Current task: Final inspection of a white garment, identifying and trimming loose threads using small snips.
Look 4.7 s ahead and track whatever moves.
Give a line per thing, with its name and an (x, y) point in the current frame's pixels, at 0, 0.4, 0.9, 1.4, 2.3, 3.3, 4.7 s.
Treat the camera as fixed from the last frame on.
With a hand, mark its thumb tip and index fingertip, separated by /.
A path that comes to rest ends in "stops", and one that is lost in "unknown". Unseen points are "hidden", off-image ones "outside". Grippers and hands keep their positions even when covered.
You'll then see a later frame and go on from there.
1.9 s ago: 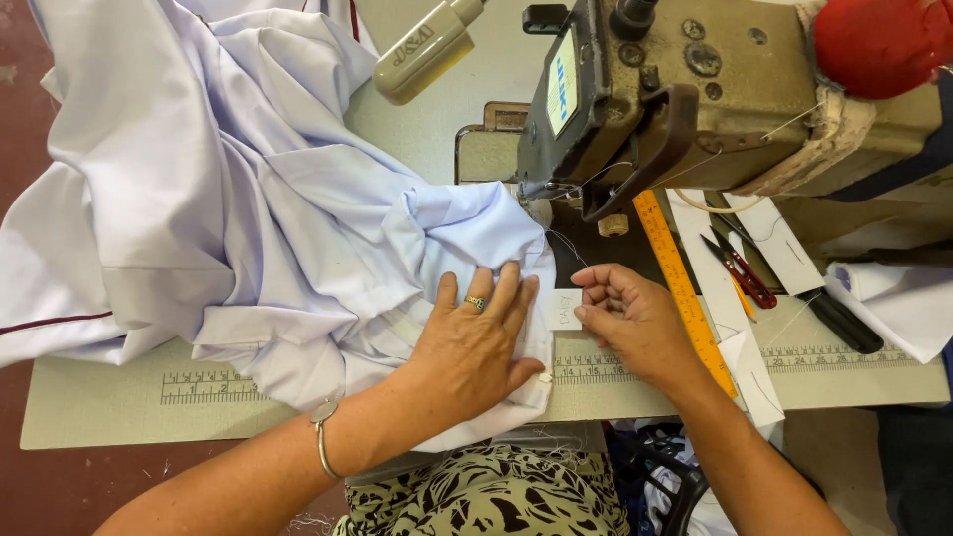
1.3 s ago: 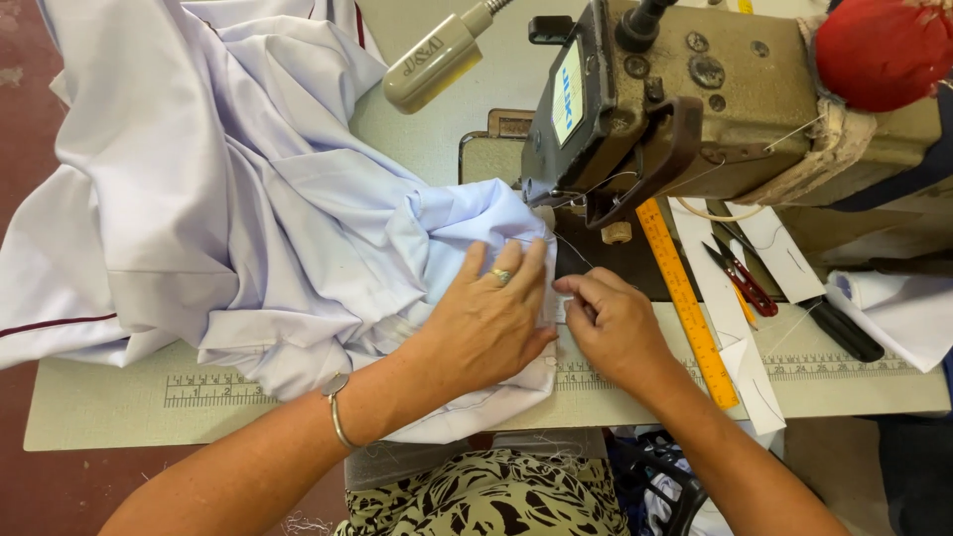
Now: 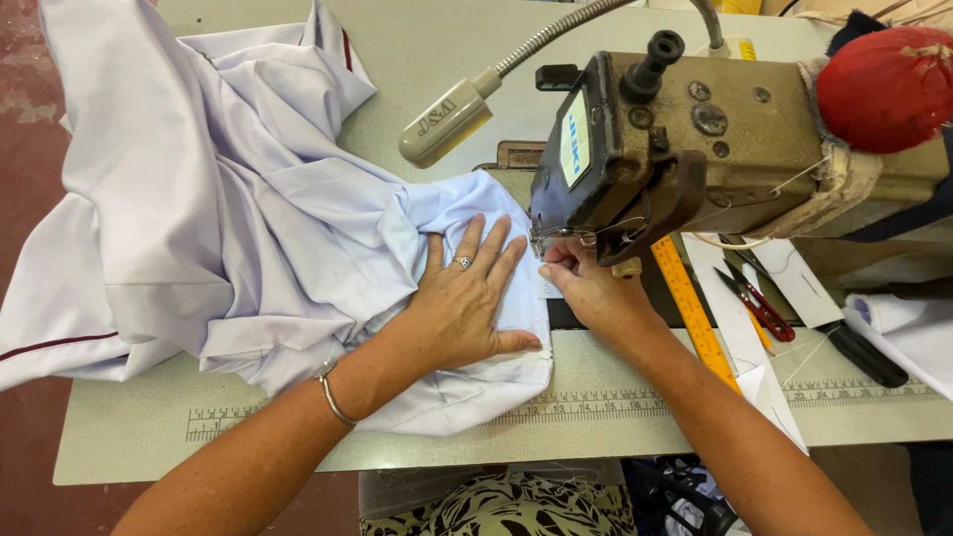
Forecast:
white garment with maroon trim: (268, 238) (269, 224) (271, 224) (274, 222) (272, 218) (265, 210) (270, 221)
small white fabric label: (548, 283) (547, 269) (545, 271) (549, 270) (550, 265) stops
left hand: (542, 345)/(518, 243) (540, 330)/(518, 229) (536, 323)/(531, 258) (536, 320)/(535, 268) (534, 319)/(535, 265) (530, 313)/(533, 261) (541, 299)/(542, 287)
right hand: (547, 269)/(551, 264) (535, 248)/(545, 243) (533, 259)/(544, 258) (537, 252)/(556, 248) (540, 239)/(570, 224) (525, 226)/(552, 197) (826, 439)/(795, 411)

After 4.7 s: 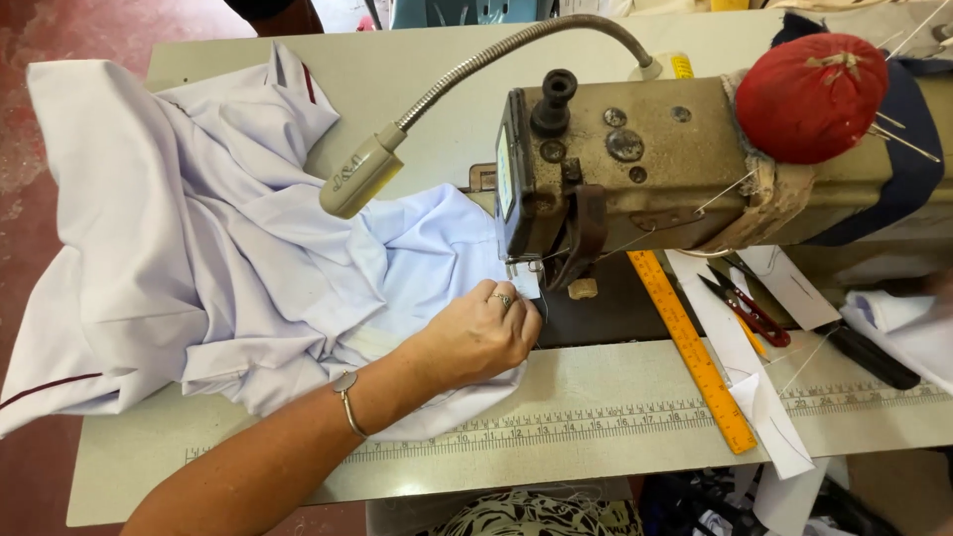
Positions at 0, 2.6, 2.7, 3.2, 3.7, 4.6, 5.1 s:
small white fabric label: (524, 281) hidden hidden hidden hidden hidden (475, 259)
left hand: (523, 319)/(524, 306) (522, 330)/(520, 279) (524, 330)/(523, 275) (527, 324)/(528, 276) (524, 323)/(529, 276) (517, 318)/(488, 258) (513, 329)/(454, 285)
right hand: (802, 457)/(771, 427) (856, 333)/(843, 311) (696, 319)/(670, 308) (614, 218)/(601, 235) (659, 218)/(647, 232) (856, 315)/(845, 315) unknown

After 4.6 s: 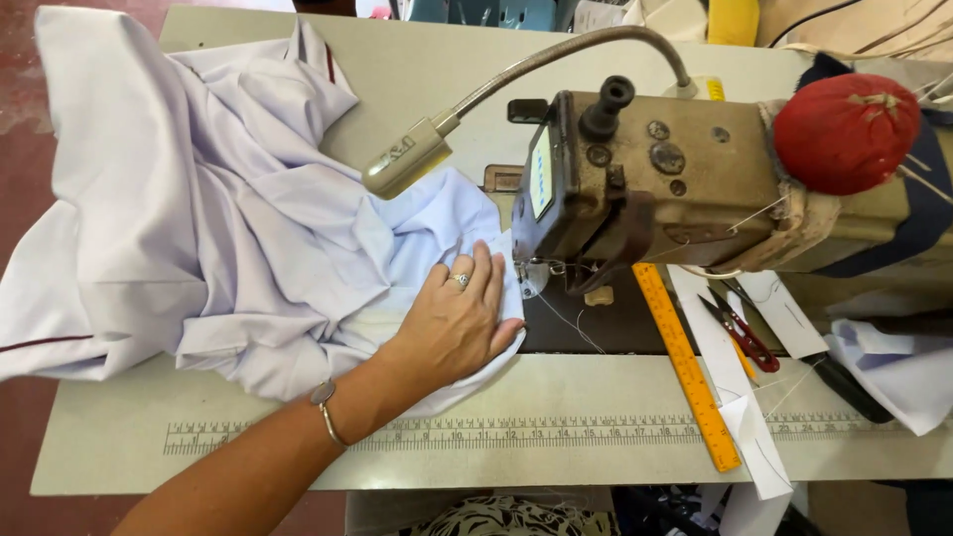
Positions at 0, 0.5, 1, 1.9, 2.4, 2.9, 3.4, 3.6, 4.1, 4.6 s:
white garment with maroon trim: (253, 235) (248, 244) (241, 277) (237, 294) (218, 297) stops
small white fabric label: hidden (487, 256) (483, 273) (476, 303) (471, 294) (464, 295) (470, 297) (471, 296) (469, 288) (464, 299)
red-handled thread snips: (740, 329) (740, 329) (740, 329) (574, 388) (450, 321) (458, 326) (462, 333) (456, 330) (439, 311) (461, 304)
left hand: (523, 319)/(499, 258) (517, 330)/(462, 281) (450, 328)/(435, 330) (444, 301)/(441, 318) (437, 281)/(433, 292) (437, 271)/(430, 280) (439, 297)/(424, 309) (438, 295)/(435, 296) (437, 274)/(430, 291) (424, 258)/(424, 278)

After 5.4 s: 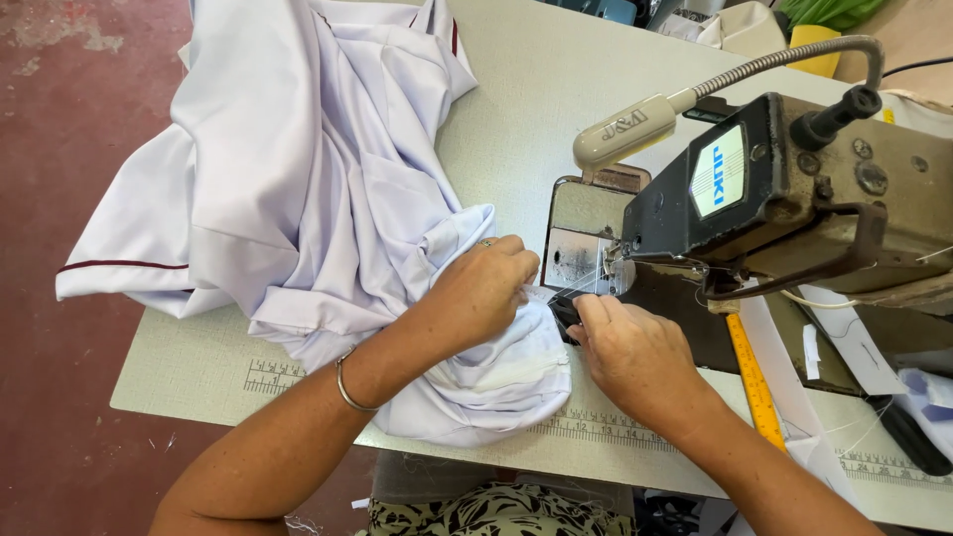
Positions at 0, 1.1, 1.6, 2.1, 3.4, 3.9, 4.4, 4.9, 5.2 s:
white garment with maroon trim: (328, 231) (347, 236) (352, 251) (355, 280) (380, 348) (407, 347) (414, 337) stops
small white fabric label: (538, 296) (573, 304) hidden hidden hidden hidden hidden hidden hidden
red-handled thread snips: (567, 308) (649, 340) (561, 349) (592, 395) (763, 382) stops
left hand: (520, 295)/(523, 283) (624, 505)/(617, 484) (452, 406)/(484, 375) (333, 371)/(330, 367) (598, 308)/(542, 312) (597, 318)/(550, 331) (601, 327)/(546, 335) (614, 344)/(559, 350) (607, 337)/(554, 342)
right hand: (582, 324)/(581, 317) (660, 335)/(647, 314) (535, 334)/(537, 297) (574, 364)/(585, 354) (586, 388)/(596, 340) (605, 391)/(612, 358) (632, 365)/(629, 364) (623, 375)/(626, 390) (640, 397)/(632, 407)

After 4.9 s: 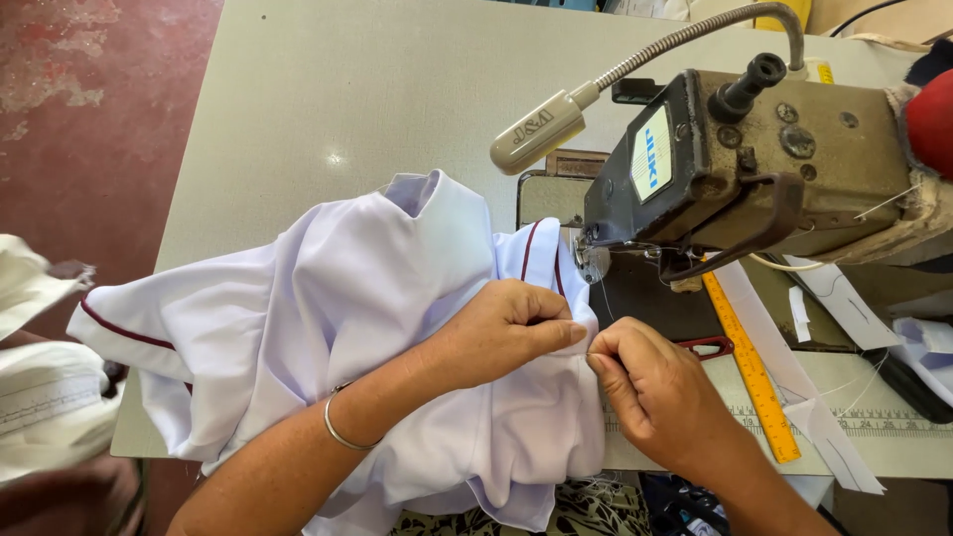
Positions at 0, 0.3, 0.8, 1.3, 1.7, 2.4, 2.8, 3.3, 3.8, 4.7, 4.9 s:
left hand: (584, 328)/(528, 342) (577, 322)/(523, 335) (577, 314)/(530, 332) (557, 336)/(536, 332) (558, 328)/(578, 263) (549, 326)/(550, 317) (546, 336)/(547, 332) (557, 333)/(553, 328) (547, 331)/(553, 320) (545, 340)/(553, 327) (545, 354)/(556, 336)
right hand: (598, 358)/(605, 372) (615, 378)/(609, 388) (583, 347)/(587, 342) (596, 310)/(596, 326) (593, 291)/(582, 311) (574, 312)/(577, 300) (569, 313)/(590, 341) (623, 331)/(618, 347) (655, 332)/(653, 317) (630, 358)/(619, 376) (611, 362)/(603, 377)

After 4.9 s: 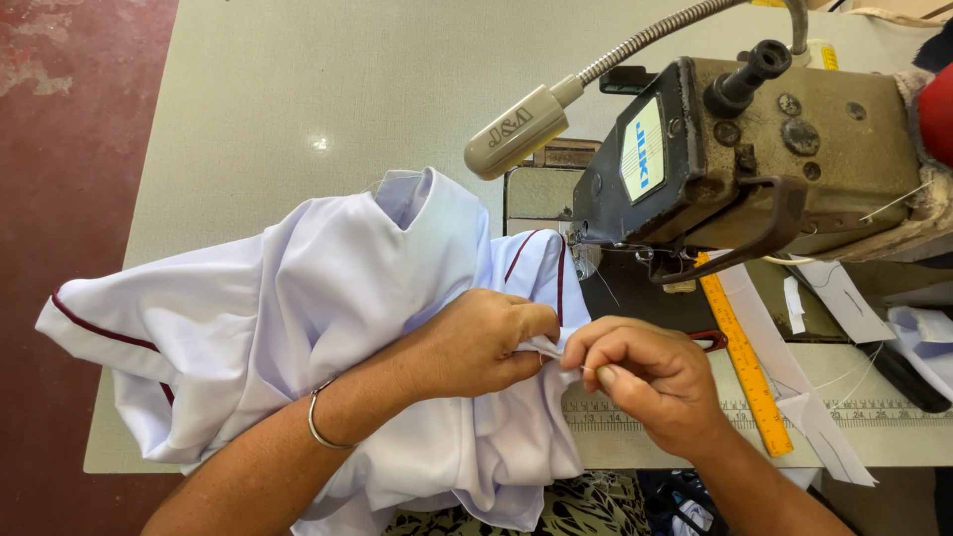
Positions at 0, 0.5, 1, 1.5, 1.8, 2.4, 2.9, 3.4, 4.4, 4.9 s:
left hand: (535, 358)/(545, 339) (547, 337)/(540, 331) (547, 346)/(538, 340) (541, 348)/(539, 339) (535, 350)/(533, 341) (539, 351)/(534, 338) (533, 327)/(525, 343) (529, 331)/(534, 342) (534, 313)/(531, 338) (523, 294)/(514, 312)
right hand: (602, 369)/(594, 385) (673, 342)/(682, 307) (571, 344)/(574, 329) (575, 338)/(576, 353) (575, 346)/(583, 369) (549, 338)/(541, 322) (551, 354)/(549, 317) (575, 339)/(583, 342) (562, 334)/(558, 349) (661, 371)/(657, 385)

